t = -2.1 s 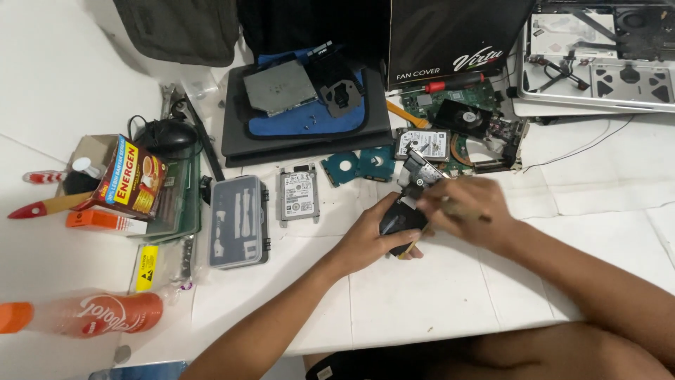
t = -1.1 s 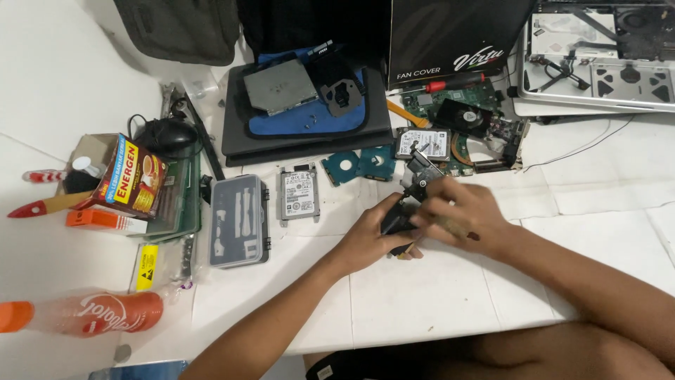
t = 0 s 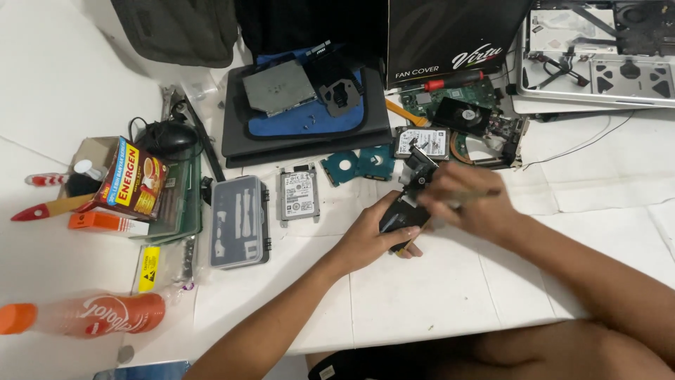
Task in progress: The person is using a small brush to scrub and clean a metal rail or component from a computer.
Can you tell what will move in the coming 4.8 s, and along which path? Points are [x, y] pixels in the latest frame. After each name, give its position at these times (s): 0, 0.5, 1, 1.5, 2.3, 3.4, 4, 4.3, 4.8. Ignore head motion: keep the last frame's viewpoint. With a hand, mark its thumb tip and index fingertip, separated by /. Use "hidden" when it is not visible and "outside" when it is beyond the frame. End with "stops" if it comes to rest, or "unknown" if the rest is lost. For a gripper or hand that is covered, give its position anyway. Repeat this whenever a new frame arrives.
black graphics card circuit board: [412, 199] [411, 200] [412, 200] [412, 202] [413, 200] [414, 201] [408, 192] [409, 188] [400, 192]
small wooden-handled brush: [454, 195] [450, 198] [460, 190] [453, 203] [464, 182] [469, 173] [467, 219] [471, 221] [465, 242]
left hand: [421, 232]/[422, 211] [423, 235]/[419, 213] [419, 233]/[421, 212] [422, 236]/[421, 216] [422, 231]/[420, 205] [422, 234]/[423, 210] [425, 225]/[419, 201] [392, 192]/[410, 195] [402, 214]/[396, 182]
right hand: [422, 200]/[434, 199] [421, 193]/[436, 194] [426, 193]/[440, 191] [421, 198]/[433, 195] [428, 188]/[440, 186] [439, 169]/[451, 168] [432, 209]/[437, 203] [433, 213]/[435, 200] [433, 229]/[432, 216]

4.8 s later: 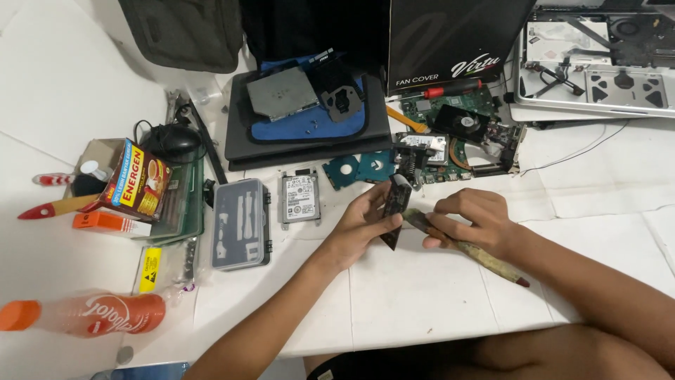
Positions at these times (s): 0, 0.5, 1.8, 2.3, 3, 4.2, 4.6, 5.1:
black graphics card circuit board: [400, 197] [401, 195] [405, 216] [407, 210] [408, 211] [399, 200] [399, 198] [406, 208]
small wooden-handled brush: [464, 247] [450, 224] [442, 220] [449, 187] [448, 195] [441, 225] [425, 252] [443, 212]
left hand: [402, 218]/[396, 187] [396, 206]/[387, 167] [389, 196]/[423, 200] [393, 196]/[411, 177] [394, 196]/[414, 176] [370, 181]/[419, 191] [367, 178]/[410, 183] [373, 193]/[413, 187]
right hand: [432, 234]/[432, 221] [419, 219]/[422, 209] [420, 204]/[420, 201] [432, 181]/[442, 192] [426, 186]/[438, 194] [417, 221]/[414, 214] [404, 252]/[399, 246] [422, 215]/[420, 204]

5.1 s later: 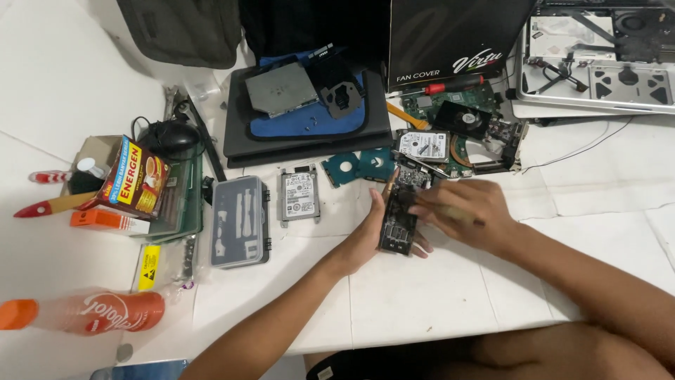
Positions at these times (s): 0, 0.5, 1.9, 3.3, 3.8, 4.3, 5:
black graphics card circuit board: [406, 206] [409, 208] [410, 210] [412, 217] [429, 227] [433, 242] [433, 236]
small wooden-handled brush: [443, 210] [432, 254] [430, 256] [418, 190] [429, 209] [437, 221] [434, 216]
left hand: [373, 191]/[413, 185] [370, 191]/[401, 177] [363, 200]/[378, 195] [403, 202]/[411, 187] [422, 224]/[429, 223] [428, 235]/[428, 220] [424, 230]/[425, 213]
right hand: [422, 213]/[419, 202] [403, 260]/[405, 254] [399, 259]/[404, 256] [413, 223]/[440, 175] [493, 168]/[498, 177] [496, 167]/[498, 178] [503, 167]/[501, 181]

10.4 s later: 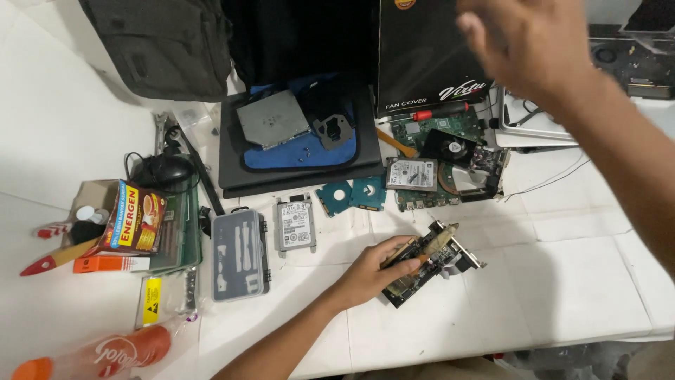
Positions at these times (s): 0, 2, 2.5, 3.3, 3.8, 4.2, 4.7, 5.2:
black graphics card circuit board: [429, 265] [420, 257] [420, 258] [411, 236] [393, 222] [386, 218] [384, 221] [392, 238]
small wooden-handled brush: [429, 250] [423, 241] [423, 242] [408, 217] [411, 219] [425, 223] [408, 261] [449, 208]
left hand: [415, 262]/[417, 236] [409, 250]/[416, 232] [411, 253]/[420, 232] [394, 235]/[403, 210] [377, 217]/[389, 196] [367, 205]/[375, 194] [369, 204]/[393, 198] [355, 210]/[414, 228]

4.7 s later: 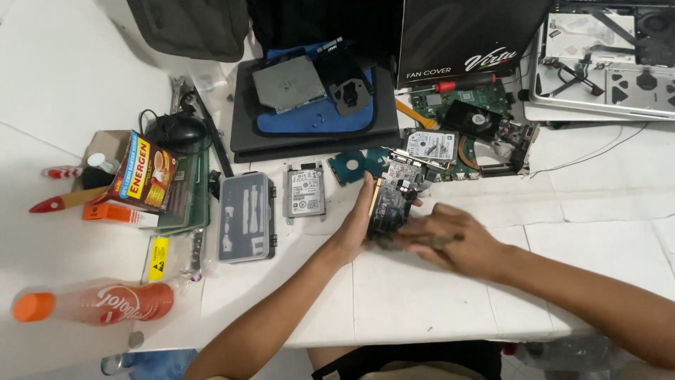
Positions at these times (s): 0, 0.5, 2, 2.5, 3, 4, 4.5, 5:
black graphics card circuit board: [395, 198] [402, 216] [399, 215] [402, 214] [398, 212] [403, 216] [406, 214] [401, 210]
small wooden-handled brush: [418, 240] [464, 189] [440, 205] [456, 186] [435, 214] [456, 195] [437, 225] [420, 258]
left hand: [381, 179]/[406, 176] [367, 185]/[426, 209] [362, 190]/[407, 177] [365, 189]/[409, 175] [366, 191]/[402, 175] [372, 195]/[405, 179] [375, 194]/[403, 178] [385, 192]/[393, 183]
right hand: [407, 243]/[407, 230] [438, 197]/[441, 189] [427, 212]/[427, 207] [441, 196]/[441, 189] [424, 217]/[424, 212] [438, 206]/[438, 201] [425, 228]/[425, 222] [411, 249]/[403, 238]

